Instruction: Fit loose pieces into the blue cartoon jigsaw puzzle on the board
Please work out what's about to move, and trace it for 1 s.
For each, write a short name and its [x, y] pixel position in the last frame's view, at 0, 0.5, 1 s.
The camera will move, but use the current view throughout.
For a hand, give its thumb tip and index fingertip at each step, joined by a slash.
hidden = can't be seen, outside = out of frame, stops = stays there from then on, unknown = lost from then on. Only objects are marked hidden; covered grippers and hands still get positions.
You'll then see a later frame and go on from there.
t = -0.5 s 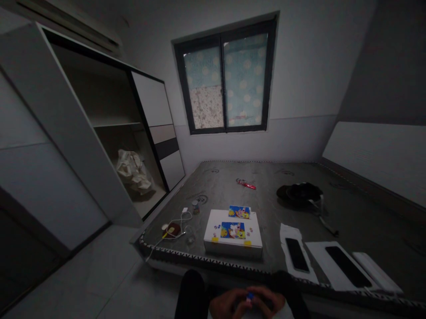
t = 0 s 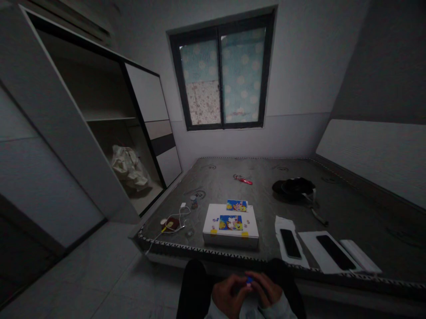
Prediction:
small blue jigsaw piece: [250, 280] [251, 285] [254, 287]
right hand: [253, 284]/[244, 276] [257, 289]/[247, 280] [258, 292]/[250, 283]

